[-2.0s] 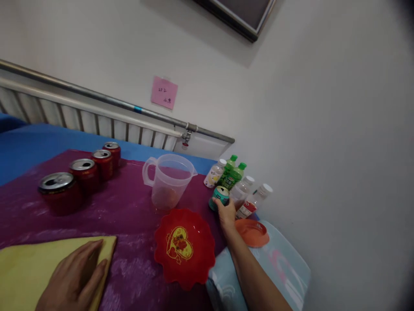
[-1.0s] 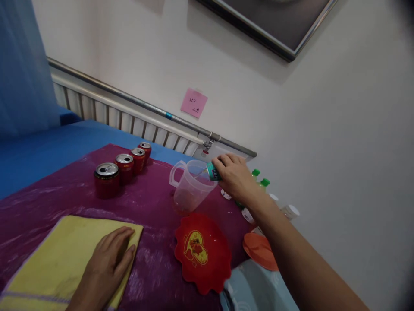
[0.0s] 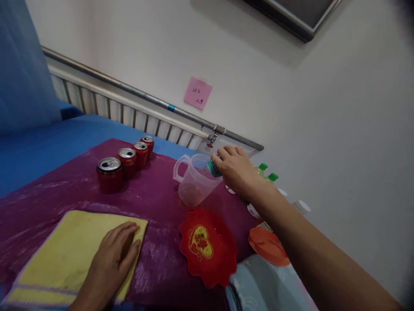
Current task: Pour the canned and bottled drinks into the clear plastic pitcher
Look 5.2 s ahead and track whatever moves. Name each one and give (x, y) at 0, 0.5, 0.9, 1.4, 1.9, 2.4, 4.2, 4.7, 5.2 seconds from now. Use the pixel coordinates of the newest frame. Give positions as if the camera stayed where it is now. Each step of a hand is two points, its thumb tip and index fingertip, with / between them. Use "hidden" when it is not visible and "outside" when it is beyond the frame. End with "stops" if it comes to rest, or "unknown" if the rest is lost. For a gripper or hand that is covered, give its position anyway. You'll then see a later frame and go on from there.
green drink can: (214, 167) (212, 166) (212, 165) (212, 167) (214, 166) (215, 166) (99, 189) hidden hidden
left hand: (139, 241)/(139, 229) (136, 239)/(139, 229) (136, 239)/(137, 230) (132, 240)/(136, 231) (133, 242)/(135, 233) (134, 242)/(136, 233) (107, 196)/(92, 183) unknown
right hand: (223, 163)/(215, 161) (222, 163)/(213, 163) (222, 163)/(215, 161) (223, 164)/(215, 163) (222, 163)/(215, 161) (223, 164)/(214, 160) (166, 253)/(170, 220) (195, 266)/(195, 231) (286, 223)/(299, 219)

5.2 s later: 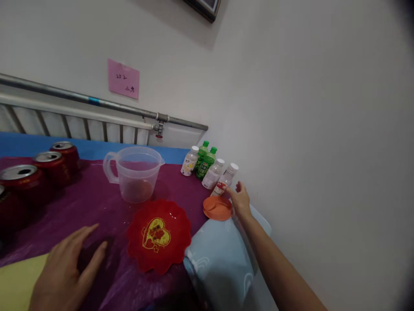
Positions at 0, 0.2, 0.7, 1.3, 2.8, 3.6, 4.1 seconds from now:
clear bottle with red label: (224, 182) (224, 182) (229, 176) (172, 222) (170, 145) (174, 149) (158, 213)
white bottle cap: (234, 167) (234, 167) (240, 158) (140, 208) (84, 250) (84, 244) (85, 222)
left hand: (103, 243)/(101, 227) (103, 244)/(103, 229) (102, 244)/(102, 232) (156, 212)/(160, 190) (102, 244)/(103, 236) (97, 241)/(97, 229) (92, 216)/(102, 211)
right hand: (223, 185)/(234, 179) (220, 186)/(224, 177) (224, 182)/(230, 173) (184, 237)/(172, 202) (177, 141)/(160, 132) (179, 156)/(174, 136) (167, 228)/(158, 195)

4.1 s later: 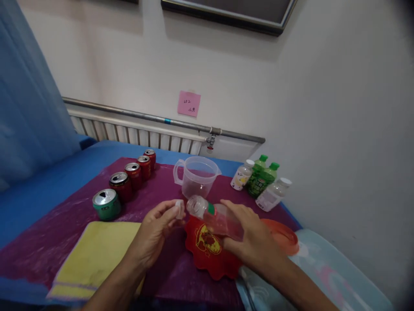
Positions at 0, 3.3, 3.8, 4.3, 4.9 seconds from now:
clear bottle with red label: (219, 219) (162, 160) stops
clear bottle with pale pink label: (272, 195) (272, 195) (273, 195) (265, 199) (241, 238)
white bottle cap: (179, 207) (163, 142) stops
white bottle cap: (286, 181) (286, 181) (287, 182) (275, 174) (237, 219)
left hand: (181, 205)/(181, 203) (169, 168)/(158, 168) unknown
right hand: (229, 236)/(219, 202) (283, 208)/(295, 201) (269, 196)/(276, 191) (267, 205)/(267, 190) (249, 262)/(232, 222)

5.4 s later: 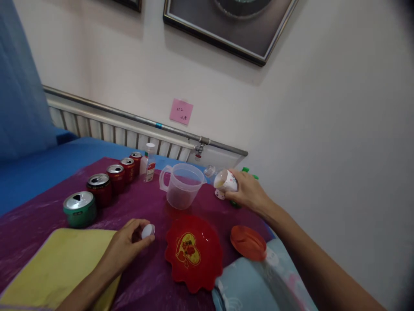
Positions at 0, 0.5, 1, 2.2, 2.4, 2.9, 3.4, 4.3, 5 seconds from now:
clear bottle with pale pink label: (224, 181) (216, 173) (207, 163) (193, 234) (190, 238) (179, 236) (158, 208) (143, 176) (143, 176)
clear bottle with yellow fruit label: (220, 194) (220, 194) (220, 194) (220, 194) (220, 194) (220, 194) (220, 194) (220, 194) (227, 185)
white bottle cap: (148, 231) (143, 236) (144, 236) (174, 219) (171, 224) (176, 213) (154, 184) (147, 159) (147, 159)
left hand: (154, 234)/(151, 228) (149, 239)/(150, 231) (149, 239)/(150, 233) (179, 225)/(175, 216) (177, 231)/(171, 221) (176, 248)/(170, 212) (162, 213)/(156, 196) (150, 183)/(139, 174) (162, 209)/(160, 202)
right hand: (226, 191)/(224, 174) (225, 179)/(217, 164) (211, 163)/(199, 157) (196, 251)/(192, 218) (197, 254)/(191, 220) (174, 257)/(181, 219) (173, 250)/(184, 214) (220, 241)/(219, 222) (223, 185)/(228, 185)

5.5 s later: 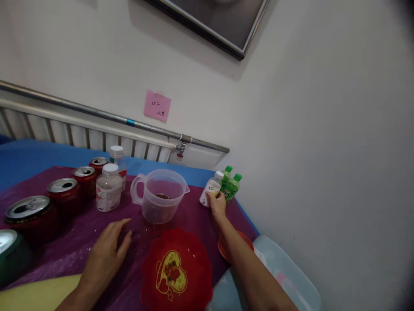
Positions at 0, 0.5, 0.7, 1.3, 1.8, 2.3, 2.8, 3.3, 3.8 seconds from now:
clear bottle with yellow fruit label: (212, 189) (215, 227) (208, 257) (213, 226) (205, 186) (192, 175) (179, 175) (204, 185) (175, 276)
white bottle cap: (219, 175) (221, 198) (205, 226) (109, 255) (91, 270) (94, 271) (93, 270) (93, 257) (143, 247)
left hand: (131, 231)/(131, 221) (175, 227)/(176, 208) (208, 246)/(203, 212) (120, 256)/(118, 241) (105, 267)/(104, 254) (105, 268)/(105, 254) (104, 269)/(104, 255) (102, 261)/(102, 242) (146, 253)/(150, 239)
right hand: (208, 190)/(213, 188) (214, 240)/(214, 215) (212, 277)/(205, 233) (212, 235)/(209, 204) (211, 196)/(205, 181) (203, 177)/(191, 166) (187, 171)/(175, 170) (204, 195)/(203, 179) (175, 307)/(169, 249)

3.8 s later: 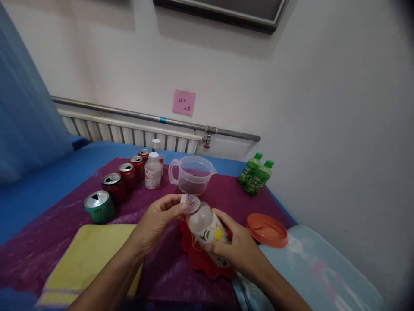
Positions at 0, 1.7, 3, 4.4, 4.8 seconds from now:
clear bottle with yellow fruit label: (209, 230) (144, 182) stops
green plastic bottle: (258, 179) (258, 179) (263, 179) (243, 199) (233, 167)
white bottle cap: (186, 200) (142, 166) stops
green bottle cap: (269, 163) (269, 163) (274, 163) (165, 225) (153, 237)
left hand: (188, 205)/(189, 200) (150, 182)/(141, 177) (175, 211)/(174, 207) (171, 224)/(172, 222) (164, 237)/(164, 234)
right hand: (211, 246)/(204, 212) (200, 262)/(199, 230) (257, 180)/(260, 179) (245, 210)/(237, 186) (241, 178)/(238, 166)

